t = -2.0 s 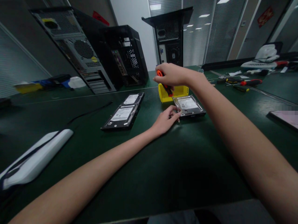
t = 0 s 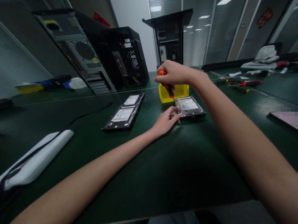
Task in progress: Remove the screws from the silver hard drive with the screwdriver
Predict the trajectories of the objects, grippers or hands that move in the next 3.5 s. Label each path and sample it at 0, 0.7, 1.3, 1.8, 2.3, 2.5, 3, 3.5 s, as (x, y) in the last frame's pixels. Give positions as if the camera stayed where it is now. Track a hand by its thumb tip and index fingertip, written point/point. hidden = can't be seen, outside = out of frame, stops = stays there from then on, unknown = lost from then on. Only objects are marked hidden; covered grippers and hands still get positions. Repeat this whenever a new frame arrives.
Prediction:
right hand: (156, 83)/(164, 83) (159, 80)/(162, 84) (155, 81)/(162, 85) (153, 83)/(159, 87) stops

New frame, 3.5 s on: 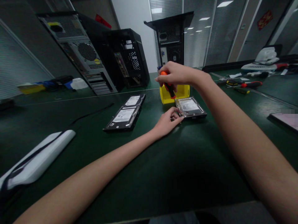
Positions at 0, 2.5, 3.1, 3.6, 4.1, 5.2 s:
right hand: (157, 82)/(161, 87) (159, 77)/(165, 82) (159, 77)/(164, 81) (160, 77)/(164, 82) (165, 76)/(170, 82) (164, 84)/(164, 86)

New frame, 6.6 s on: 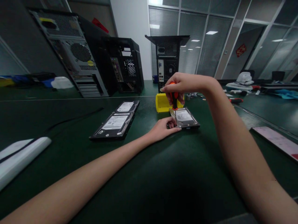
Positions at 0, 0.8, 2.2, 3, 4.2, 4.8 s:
right hand: (162, 93)/(168, 102) (165, 89)/(167, 99) (162, 87)/(161, 90) (161, 90)/(164, 98) (163, 91)/(160, 96) (158, 93)/(163, 99)

